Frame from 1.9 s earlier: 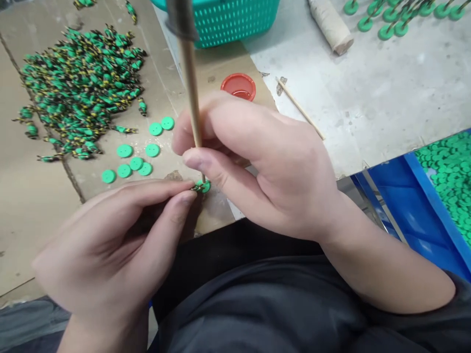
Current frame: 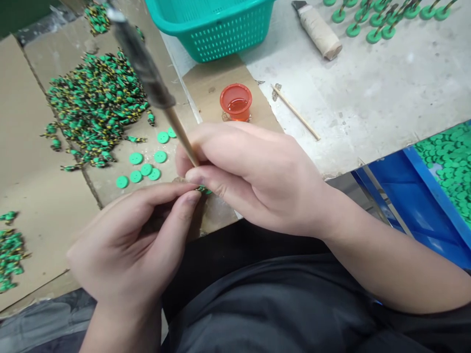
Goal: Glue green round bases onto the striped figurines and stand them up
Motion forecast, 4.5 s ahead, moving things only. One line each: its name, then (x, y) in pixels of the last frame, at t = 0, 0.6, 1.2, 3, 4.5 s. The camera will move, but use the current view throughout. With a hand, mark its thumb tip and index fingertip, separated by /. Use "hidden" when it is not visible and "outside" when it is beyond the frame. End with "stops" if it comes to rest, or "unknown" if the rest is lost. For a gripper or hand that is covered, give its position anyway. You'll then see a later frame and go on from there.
long wooden glue applicator stick: (163, 103) (152, 146) (311, 70) (303, 118) hidden
right hand: (186, 175)/(170, 177) (190, 194)/(168, 200) (233, 156)/(220, 158) unknown

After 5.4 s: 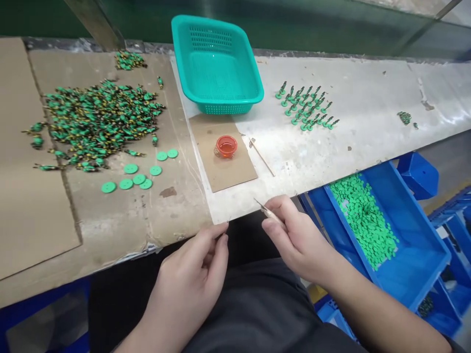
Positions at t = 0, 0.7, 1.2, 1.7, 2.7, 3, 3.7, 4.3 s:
craft knife with white wrapped handle: (269, 214) (227, 220) (224, 220) (225, 221) (241, 226) stops
left hand: (223, 240)/(227, 231) (223, 238)/(229, 232) (222, 239)/(229, 232) (225, 238)/(228, 235) (225, 238)/(225, 239) (226, 238)/(227, 242) (223, 238)/(227, 248) (227, 237)/(226, 240)
right hand: (266, 218)/(265, 221) (238, 219)/(242, 231) (238, 216)/(245, 233) stops

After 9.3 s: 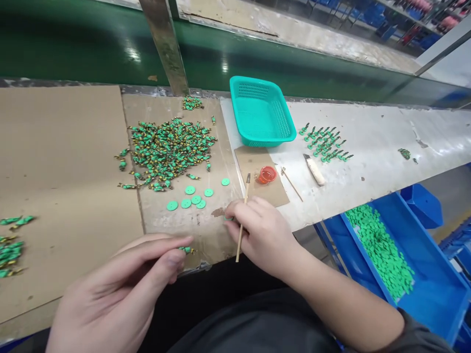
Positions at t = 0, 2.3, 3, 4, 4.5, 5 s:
long wooden glue applicator stick: (243, 218) (306, 170) (277, 184) (307, 138) (302, 139) (307, 160)
green round base: (227, 217) (234, 209) (228, 218) hidden hidden (233, 210)
left hand: (174, 255)/(174, 249) (214, 275)/(221, 262) (235, 282)/(233, 266) unknown
right hand: (230, 220)/(228, 227) (266, 185)/(264, 194) (232, 214)/(236, 219) (277, 151)/(279, 162) (272, 154)/(275, 164) (273, 172)/(270, 180)

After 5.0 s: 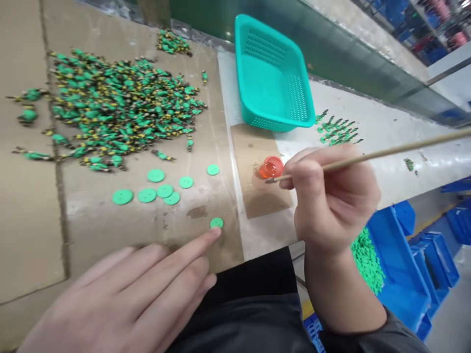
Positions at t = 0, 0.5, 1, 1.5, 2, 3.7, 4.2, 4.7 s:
long wooden glue applicator stick: (368, 157) (292, 196) (289, 196) (287, 209) (291, 201) (368, 163) (306, 204) (302, 207)
green round base: (216, 224) (196, 236) (200, 235) (205, 232) (200, 235) (218, 222) (204, 229) (205, 229)
left hand: (194, 283)/(207, 273) (197, 284)/(205, 279) (193, 292)/(202, 282) (206, 308)/(207, 283) (191, 287)/(203, 277) (187, 285)/(205, 274) (185, 285)/(200, 280) (187, 286)/(199, 282)
right hand: (294, 168)/(284, 181) (220, 225)/(225, 231) (216, 224)/(224, 227) (233, 224)/(229, 237) (222, 230)/(228, 240) (297, 167)/(288, 183) (222, 232)/(231, 237) (220, 232)/(228, 250)

